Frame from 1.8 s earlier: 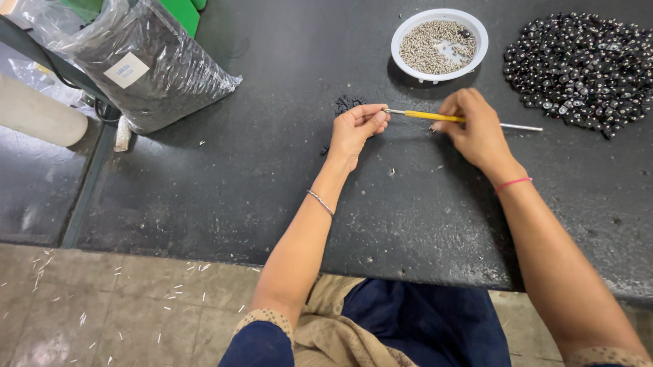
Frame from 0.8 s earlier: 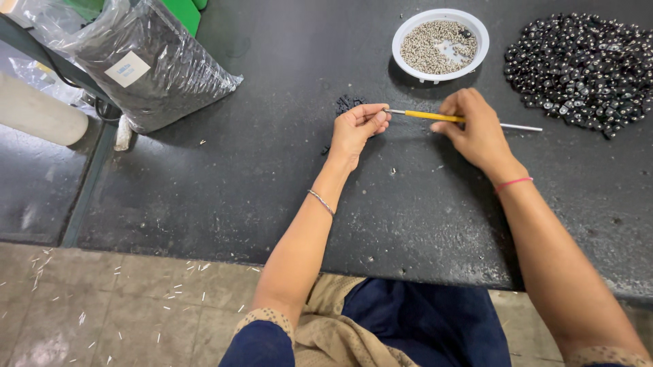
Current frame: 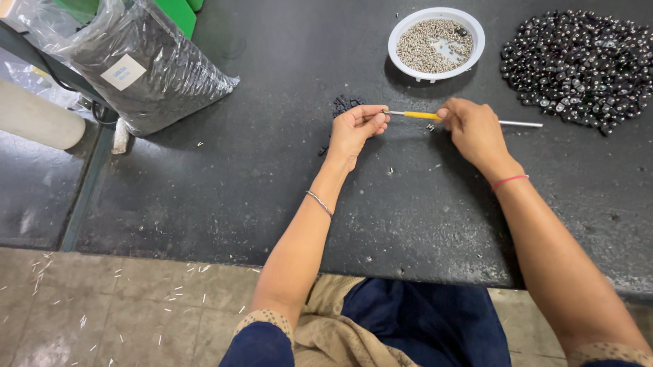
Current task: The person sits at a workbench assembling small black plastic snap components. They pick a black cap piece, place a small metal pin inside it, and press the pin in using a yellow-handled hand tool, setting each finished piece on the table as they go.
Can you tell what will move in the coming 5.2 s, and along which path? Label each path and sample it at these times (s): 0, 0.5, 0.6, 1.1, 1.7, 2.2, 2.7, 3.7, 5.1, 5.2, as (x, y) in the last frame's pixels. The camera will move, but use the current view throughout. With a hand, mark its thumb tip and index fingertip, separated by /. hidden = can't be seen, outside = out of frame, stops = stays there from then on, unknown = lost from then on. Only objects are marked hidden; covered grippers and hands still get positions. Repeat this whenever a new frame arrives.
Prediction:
yellow-handled hand tool: (463, 118) (465, 118) (466, 120) (479, 119) stops
small black plastic cap: (385, 112) (386, 113) (386, 112) (381, 112) (406, 122) (404, 122) hidden hidden hidden hidden
left hand: (382, 116)/(385, 108) (384, 117)/(386, 109) (384, 117)/(386, 108) (376, 111)/(384, 104) (403, 129)/(404, 121) (401, 127)/(401, 121) (387, 114)/(385, 100) (333, 127)/(332, 119) (358, 131)/(348, 122) (356, 128)/(349, 121)
right hand: (445, 113)/(442, 115) (442, 112)/(441, 116) (443, 112)/(442, 118) (453, 106)/(455, 95) (412, 124)/(414, 122) (409, 126)/(413, 124) (516, 65)/(503, 74) (450, 98)/(445, 97) (445, 104)/(441, 103) (446, 104)/(442, 104)

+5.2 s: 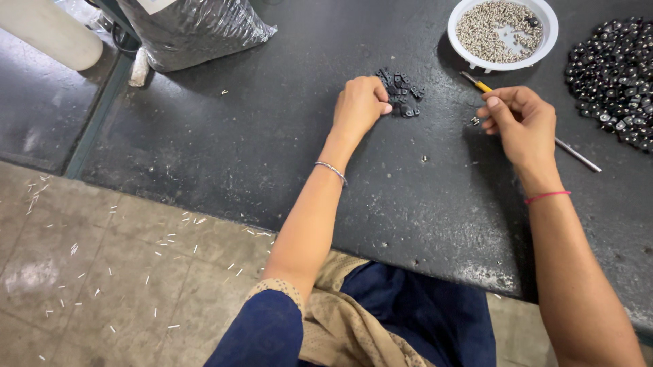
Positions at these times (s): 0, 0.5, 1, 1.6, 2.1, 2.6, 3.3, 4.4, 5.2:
small black plastic cap: hidden hidden hidden (427, 105) (444, 110) (442, 109) (460, 110) (471, 112) (449, 90)
left hand: (388, 107)/(382, 98) (381, 99)/(377, 95) (391, 104)/(388, 97) (423, 114)/(422, 101) (439, 116)/(441, 103) (441, 114)/(441, 106) (453, 116)/(450, 111) (465, 118)/(467, 109) (447, 93)/(449, 88)
right hand: (492, 98)/(487, 97) (490, 98)/(486, 96) (505, 93)/(502, 92) (478, 120)/(480, 111) (468, 124)/(475, 120) (467, 111)/(471, 105) (466, 115)/(469, 111) (475, 111)/(477, 105) (476, 125)/(475, 114)

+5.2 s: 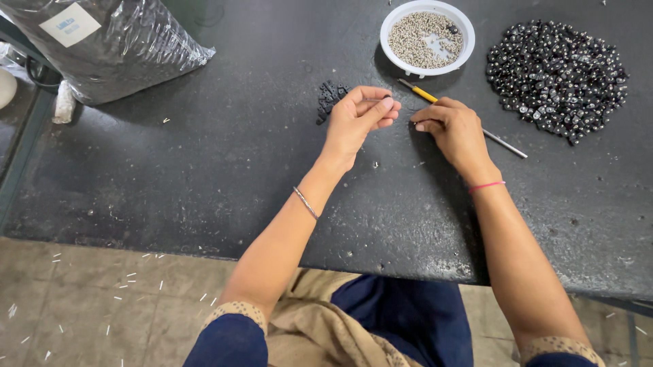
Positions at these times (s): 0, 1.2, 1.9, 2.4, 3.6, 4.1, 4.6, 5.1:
small black plastic cap: (389, 98) (402, 113) (403, 118) (405, 123) hidden hidden hidden hidden
left hand: (387, 101)/(389, 96) (398, 120)/(395, 115) (401, 125)/(396, 120) (400, 128)/(396, 125) (316, 83)/(313, 80) (306, 91)/(305, 86) (326, 104)/(320, 101) (328, 111)/(323, 108)
right hand: (419, 127)/(416, 117) (411, 115)/(414, 109) (409, 120)/(413, 116) (409, 124)/(407, 116) (448, 100)/(444, 94) (435, 107)/(430, 100) (430, 110)/(425, 102) (433, 112)/(430, 104)

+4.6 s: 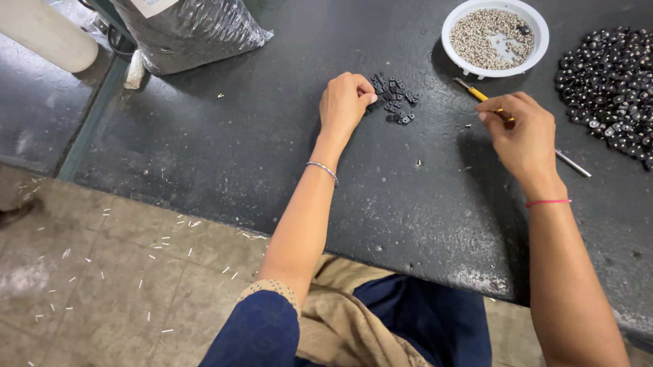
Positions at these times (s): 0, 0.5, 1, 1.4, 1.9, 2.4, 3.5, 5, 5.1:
small black plastic cap: hidden (377, 103) (416, 92) (441, 112) (447, 117) (454, 122) (437, 97) (373, 52) (372, 53)
left hand: (374, 97)/(368, 94) (375, 105)/(371, 101) (409, 97)/(412, 88) (436, 118)/(435, 110) (443, 123)/(439, 117) (448, 128)/(446, 125) (431, 98)/(427, 96) (373, 55)/(371, 52) (374, 56)/(371, 52)
right hand: (486, 114)/(481, 105) (487, 117)/(486, 109) (469, 131)/(470, 123) (465, 115)/(471, 111) (453, 122)/(462, 117) (464, 124)/(461, 117) (501, 113)/(507, 105) (489, 42)/(493, 30) (499, 36)/(500, 27)

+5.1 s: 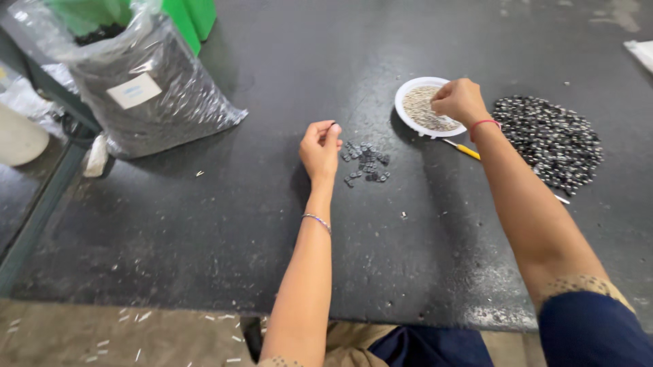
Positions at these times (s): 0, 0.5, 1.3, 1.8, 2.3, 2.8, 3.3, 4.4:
small black plastic cap: (334, 123) (331, 127) (391, 160) (396, 161) (396, 160) (395, 158) (400, 161) (410, 167)
pinch of small metal pins: (434, 109) (421, 166) (421, 174) stops
left hand: (335, 126)/(332, 123) (331, 129)/(328, 127) (389, 163)/(390, 161) (391, 164)/(393, 163) (392, 163)/(391, 162) (391, 161)/(391, 160) (393, 162)/(395, 162) (405, 171)/(405, 168)
right hand: (432, 105)/(431, 99) (423, 170)/(419, 162) (438, 178)/(435, 171) (434, 174)/(433, 167) (436, 175)/(436, 169) (437, 175)/(438, 168) (427, 166)/(429, 162) (417, 169)/(418, 164)

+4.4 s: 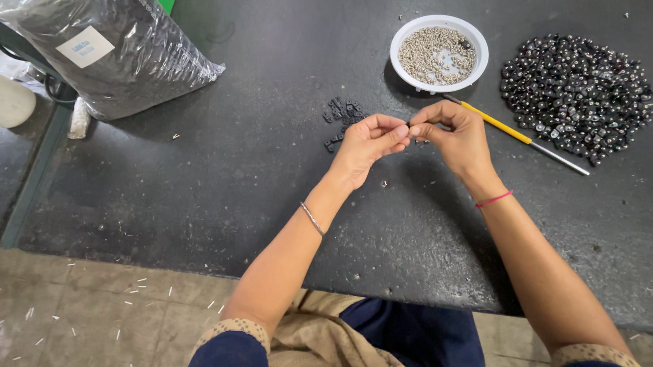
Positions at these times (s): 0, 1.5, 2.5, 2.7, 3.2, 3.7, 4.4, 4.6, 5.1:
yellow-handled hand tool: (513, 134) (513, 134) (475, 122) (468, 120) (467, 123) (456, 134) stops
small black plastic cap: (408, 125) (409, 128) (379, 103) (380, 103) (379, 107) (381, 114) stops
left hand: (401, 131)/(402, 127) (406, 134)/(404, 127) (373, 107)/(380, 98) (373, 107)/(380, 99) (376, 111)/(380, 103) (379, 118)/(382, 110) (376, 120)/(379, 112) stops
right hand: (415, 128)/(418, 122) (414, 129)/(415, 124) (434, 112)/(435, 101) (421, 117)/(423, 105) (420, 122)/(421, 109) (422, 121)/(420, 118) (422, 121)/(421, 119) (413, 133)/(422, 122) (420, 128)/(424, 119)

